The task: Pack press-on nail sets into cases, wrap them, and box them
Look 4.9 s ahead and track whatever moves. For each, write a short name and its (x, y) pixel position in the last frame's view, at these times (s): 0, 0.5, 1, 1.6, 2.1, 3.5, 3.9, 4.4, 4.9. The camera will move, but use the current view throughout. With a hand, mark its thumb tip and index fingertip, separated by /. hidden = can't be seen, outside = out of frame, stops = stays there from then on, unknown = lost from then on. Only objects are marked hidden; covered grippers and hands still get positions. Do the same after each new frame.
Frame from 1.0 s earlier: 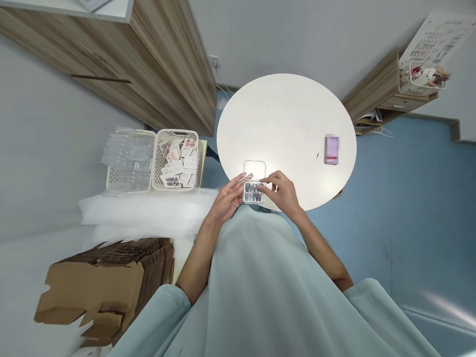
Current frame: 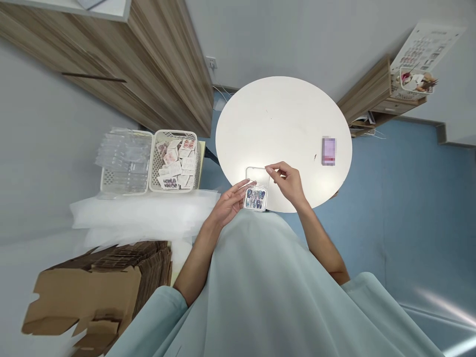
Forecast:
clear plastic nail case: (257, 190) (258, 189) (260, 186) (254, 181) (246, 180) stops
dark press-on nail set card: (255, 198) (258, 190) (260, 189) (255, 182) (246, 180) stops
white foam wrapping sheet: hidden hidden hidden hidden hidden (124, 219) (124, 219) (110, 222) (161, 171)
left hand: (246, 191)/(250, 180) (248, 187)/(251, 172) (247, 183)/(249, 174) (248, 187)/(243, 181) (239, 185)/(239, 180) (165, 215)/(164, 209) (151, 222)/(160, 218) (145, 234)/(145, 230) (154, 196)/(159, 194)
right hand: (268, 168)/(265, 171) (270, 196)/(268, 192) (269, 190)/(270, 197) (262, 185)/(261, 191) (252, 185)/(251, 191) (177, 212)/(177, 210) (166, 215)/(167, 211) (137, 219)/(144, 217) (172, 193)/(187, 192)

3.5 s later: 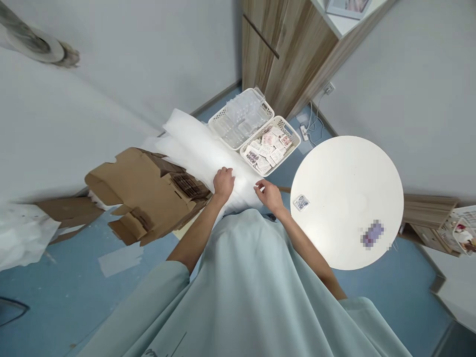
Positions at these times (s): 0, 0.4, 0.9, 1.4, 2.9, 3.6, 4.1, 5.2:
clear plastic nail case: (300, 202) (300, 202) (300, 202) (300, 202) (300, 202) (302, 202) (302, 201) (318, 222)
dark press-on nail set card: (300, 202) (300, 202) (300, 202) (300, 202) (300, 202) (302, 202) (302, 201) (317, 223)
white foam wrapping sheet: (208, 155) (208, 155) (206, 153) (278, 155) (334, 211) (324, 211) (321, 211) (322, 218)
left hand: (234, 177)/(234, 171) (229, 177)/(233, 178) (239, 190)/(236, 186) (279, 177)/(273, 174) (348, 238)/(346, 234) (320, 209)/(319, 207) (302, 207)/(308, 198) (313, 226)/(322, 218)
right hand: (256, 188)/(255, 186) (248, 184)/(248, 181) (238, 173)/(239, 174) (294, 186)/(295, 190) (357, 241)/(349, 235) (343, 230)/(343, 232) (338, 225)/(341, 228) (340, 239)/(337, 240)

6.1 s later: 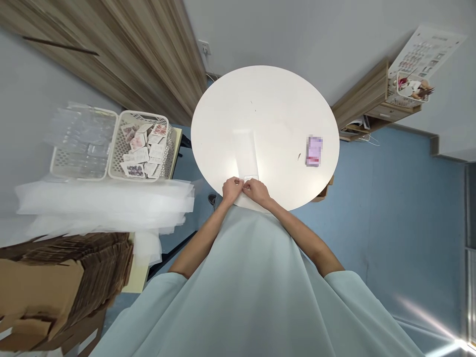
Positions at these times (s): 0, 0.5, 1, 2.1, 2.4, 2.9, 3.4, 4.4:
left hand: (242, 180)/(242, 182) (240, 180)/(241, 182) (253, 195)/(254, 180) (247, 182)/(244, 173) (244, 173)/(241, 169) (245, 171)/(246, 158) (247, 177)/(250, 168) (247, 176)/(242, 182)
right hand: (243, 187)/(245, 189) (253, 184)/(257, 184) (253, 184)/(256, 186) (259, 179)/(256, 175) (256, 172)/(256, 170) (254, 172)/(253, 166) (250, 183)/(247, 172) (255, 174)/(257, 178)

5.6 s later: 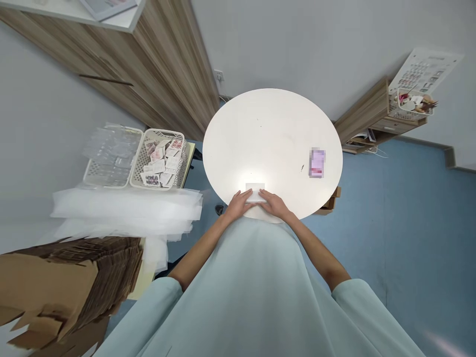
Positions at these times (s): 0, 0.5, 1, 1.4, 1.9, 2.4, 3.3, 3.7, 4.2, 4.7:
white foam wrapping sheet: (255, 192) (254, 186) (251, 184) (236, 188) (227, 191) stops
brown cardboard mailer box: (46, 292) (46, 292) (46, 292) (46, 292) (46, 292) (46, 292) (46, 292) (48, 291) (10, 303) (42, 246)
left hand: (255, 203)/(255, 192) (253, 188)/(250, 191) (247, 187)/(241, 187) (231, 192)/(229, 187) (222, 193)/(219, 189) (220, 198)/(218, 189) (78, 297)/(89, 289) (77, 295)/(93, 284) outside outside
right hand: (259, 203)/(257, 193) (259, 185)/(258, 181) (258, 185)/(255, 180) (238, 198)/(238, 196) (230, 203)/(229, 192) (227, 201)/(230, 193) (76, 291)/(89, 269) (91, 306)/(90, 294) (97, 306)/(99, 297) (57, 263)/(102, 246)

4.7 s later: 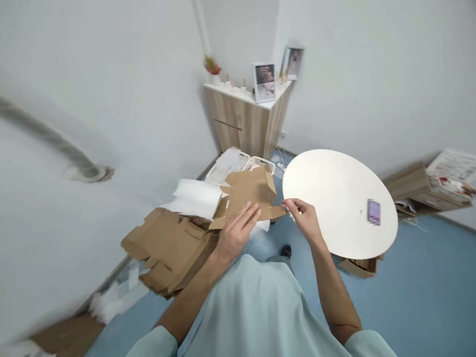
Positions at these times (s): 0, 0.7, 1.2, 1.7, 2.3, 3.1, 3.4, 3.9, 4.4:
brown cardboard mailer box: (248, 196) (341, 203) (331, 210) (329, 208) (335, 208) stops
left hand: (246, 224)/(264, 210) (335, 223)/(345, 224) (323, 231)/(330, 223) (308, 221)/(318, 219) (321, 225)/(326, 221) (318, 212)/(321, 210) (316, 210)/(315, 203) (322, 212)/(318, 212) (319, 214)/(317, 215)
right hand: (286, 201)/(281, 205) (362, 218)/(356, 225) (354, 224)/(356, 223) (336, 208)/(346, 200) (333, 230)/(343, 208) stops

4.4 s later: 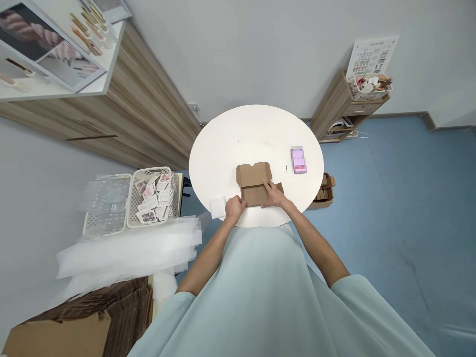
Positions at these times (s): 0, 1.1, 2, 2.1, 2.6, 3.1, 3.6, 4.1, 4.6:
white foam wrapping sheet: (217, 207) (217, 207) (217, 207) (217, 207) (218, 204) (235, 193) (255, 193) stops
left hand: (243, 201)/(242, 203) (243, 201)/(244, 201) (244, 200)/(243, 201) (240, 199)/(236, 200) (224, 209)/(212, 209) (231, 195)/(230, 189) (251, 191)/(244, 183) (253, 198)/(254, 194) (253, 197)/(254, 192)
right hand: (261, 209)/(262, 180) (271, 194)/(273, 197) (272, 193)/(274, 195) (271, 192)/(276, 195) (273, 195)/(276, 199) (263, 191)/(263, 184) (261, 189)/(264, 183) (262, 195)/(262, 191) (261, 193)/(262, 192)

